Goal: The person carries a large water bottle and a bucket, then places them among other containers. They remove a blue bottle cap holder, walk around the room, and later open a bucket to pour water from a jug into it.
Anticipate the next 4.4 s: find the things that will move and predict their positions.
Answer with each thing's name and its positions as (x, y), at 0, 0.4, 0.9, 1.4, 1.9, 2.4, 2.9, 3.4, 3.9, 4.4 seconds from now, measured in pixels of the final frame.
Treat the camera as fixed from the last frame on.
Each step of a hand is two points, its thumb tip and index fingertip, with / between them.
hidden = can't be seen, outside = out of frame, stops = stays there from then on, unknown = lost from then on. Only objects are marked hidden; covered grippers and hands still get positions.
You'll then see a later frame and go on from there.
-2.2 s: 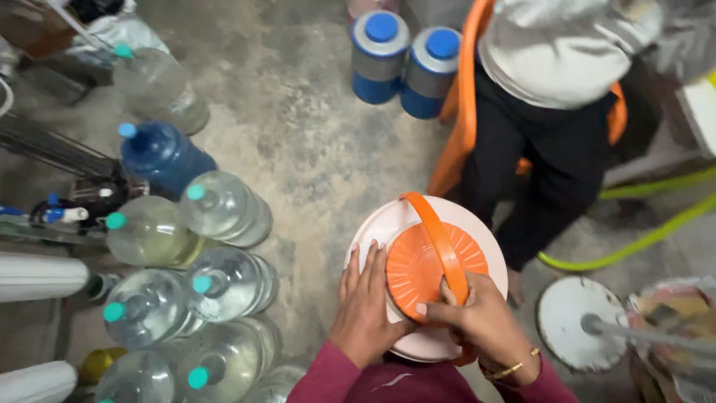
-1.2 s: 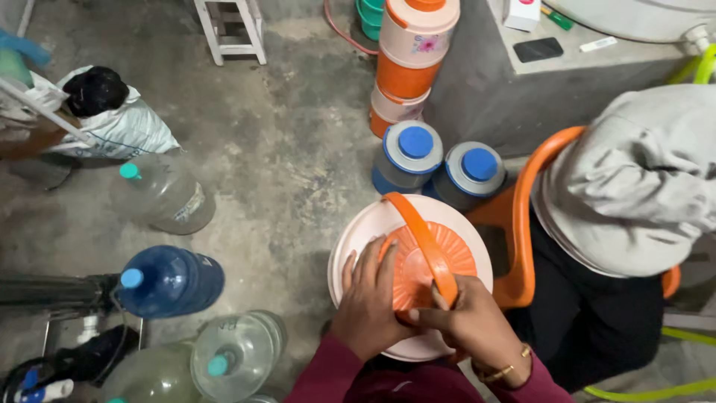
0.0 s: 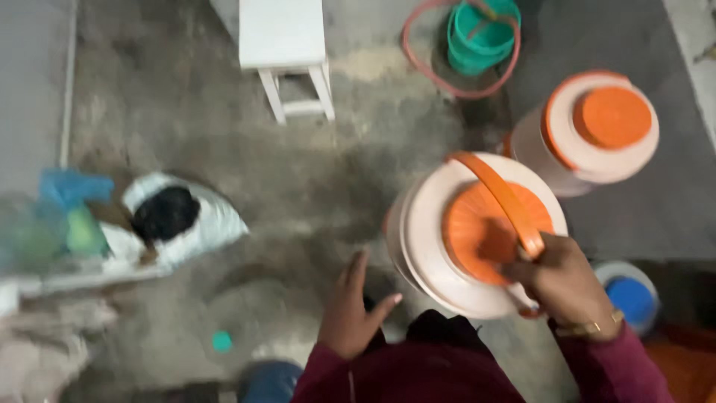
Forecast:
pink insulated water container with orange handle: (474, 235) (467, 151) (471, 107) (499, 58) (480, 83) (472, 96) (462, 105) (462, 105) (457, 112) (450, 120)
orange ribbed screw lid: (498, 231) (486, 169) (479, 131) (510, 91) (476, 110) (453, 115) stops
left hand: (397, 298)/(361, 249) (384, 184)/(379, 165) (370, 114)/(373, 103) (392, 24)/(399, 22) (395, 30)/(403, 30) (421, 62)/(433, 62) (435, 88)/(448, 93) (435, 78)/(444, 91) (429, 86)/(436, 99) (427, 98)/(435, 106)
right hand: (505, 266)/(517, 267) (486, 189)/(497, 189) (473, 130)/(480, 134) (499, 75)/(501, 87) (476, 96)/(472, 100) (451, 98)/(445, 106) (449, 132)/(459, 143) (451, 99)/(448, 145) (458, 99)/(461, 140) (458, 97)/(465, 137)

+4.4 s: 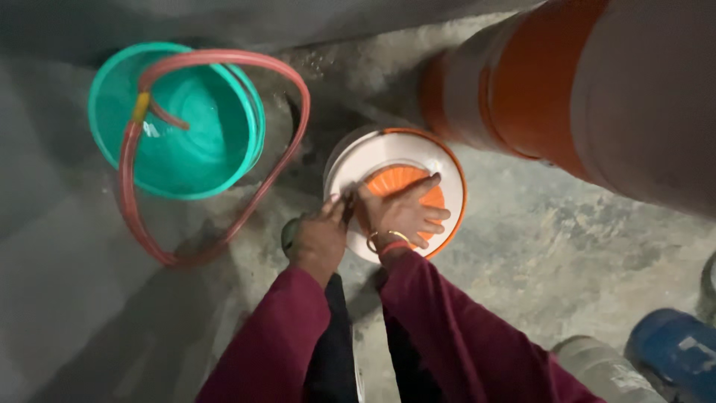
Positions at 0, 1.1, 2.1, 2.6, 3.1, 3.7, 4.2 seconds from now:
orange ribbed screw lid: (401, 205) (403, 209) (402, 204) (406, 204) (419, 248) (475, 288) outside
left hand: (343, 226)/(347, 203) (352, 229)/(362, 150) (354, 229)/(357, 145) (352, 214)/(360, 143) (353, 215)/(361, 140) (399, 288)/(383, 256) (617, 342)/(592, 230)
right hand: (357, 187)/(443, 178) (357, 191)/(439, 179) (401, 255)/(366, 212) (368, 188)/(455, 181) (428, 285)/(370, 247) (527, 285)/(488, 264) outside

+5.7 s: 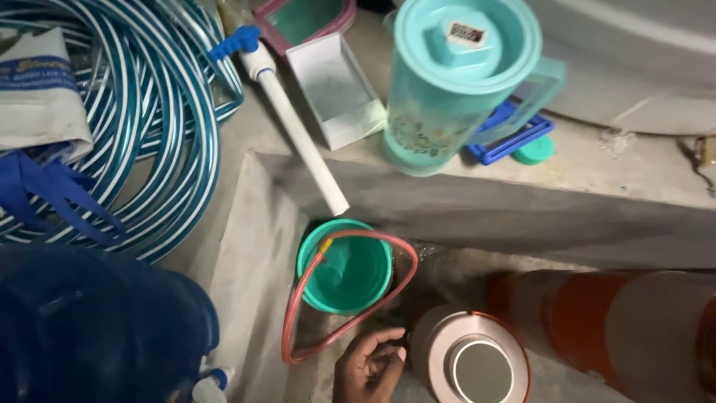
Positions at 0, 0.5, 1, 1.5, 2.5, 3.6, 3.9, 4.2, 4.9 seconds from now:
translucent teal jug with lid: (453, 84) (482, 85) (496, 124) (548, 376) outside outside outside outside outside
left hand: (401, 353)/(398, 332) (383, 375)/(381, 351) (381, 390)/(380, 365) outside/(435, 394) outside outside outside outside outside
right hand: outside/(708, 212) (556, 50)/(520, 78) (562, 140)/(546, 160) outside outside outside outside outside outside

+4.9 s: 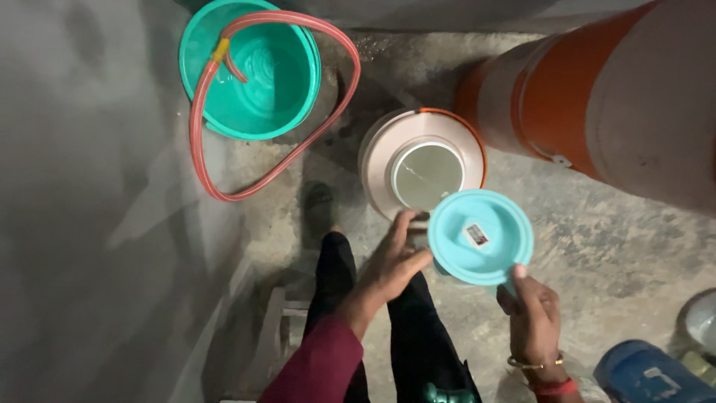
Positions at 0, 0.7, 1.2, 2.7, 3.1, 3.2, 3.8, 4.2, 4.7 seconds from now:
translucent teal jug with lid: (479, 241) (497, 257) (462, 257) (468, 257) (479, 251) (482, 248) stops
left hand: (440, 253)/(429, 214) (501, 247)/(502, 234) (480, 241)/(462, 231) (475, 240)/(447, 231) (461, 237)/(436, 215) (460, 235)/(427, 222) (452, 230)/(443, 215) stops
right hand: (523, 267)/(510, 301) (521, 297)/(541, 295) (521, 280)/(508, 310) (473, 272)/(475, 285) (477, 255)/(498, 271) (481, 249)/(504, 268) (473, 232)/(500, 251) (471, 226)/(498, 246) (470, 225)/(500, 249)

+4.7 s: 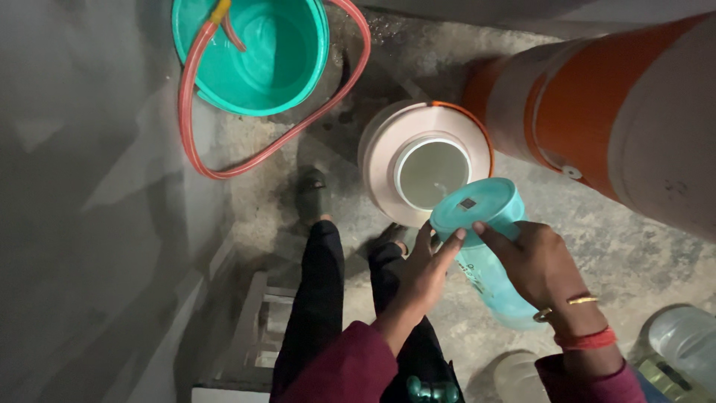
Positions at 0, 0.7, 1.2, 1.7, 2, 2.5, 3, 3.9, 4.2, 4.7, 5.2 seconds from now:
translucent teal jug with lid: (490, 251) (484, 246) (482, 245) (481, 247) (481, 247) (477, 254) (470, 260) (449, 266) (452, 268) (442, 268) (439, 263)
left hand: (459, 232)/(447, 211) (453, 230)/(436, 211) (453, 228)/(434, 208) (449, 228)/(436, 210) (448, 226)/(438, 208) (447, 233)/(437, 214) (437, 232)/(432, 219) (442, 257)/(438, 213) (447, 274)/(451, 223) (455, 280)/(437, 247) (420, 241)/(403, 213)
right hand: (480, 228)/(505, 256) (474, 225)/(497, 252) (475, 224)/(495, 254) (475, 223)/(492, 250) (477, 221)/(493, 247) (472, 225)/(485, 252) (479, 248)/(495, 286) (471, 309)/(450, 316) (457, 311)/(439, 330) (447, 315)/(426, 329) (429, 282)/(438, 288)

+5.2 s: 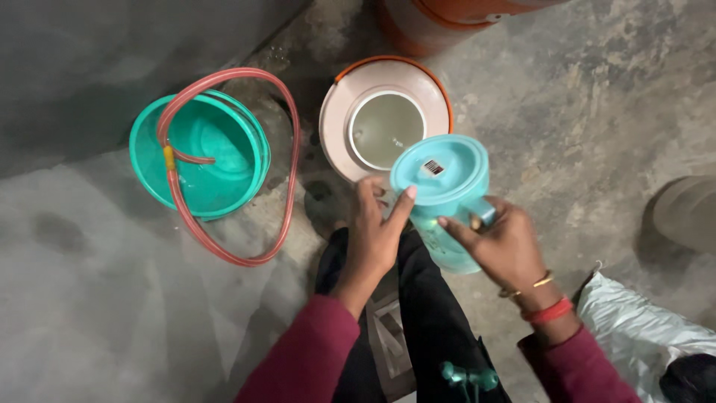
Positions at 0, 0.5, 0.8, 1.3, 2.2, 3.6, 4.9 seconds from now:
translucent teal jug with lid: (444, 199) (458, 224) (454, 224) (453, 192) (457, 192) (506, 173) (492, 178)
left hand: (411, 196)/(386, 184) (456, 258)/(443, 203) (458, 240)/(448, 194) (460, 214)/(451, 182) (423, 207)/(431, 188) (460, 208)/(463, 180) (461, 215)/(460, 188)
right hand: (444, 223)/(460, 220) (469, 221)/(491, 231) (477, 202)/(484, 209) (467, 145)/(470, 174) (437, 143)/(468, 182) (525, 113)/(549, 150) (497, 142)/(519, 169)

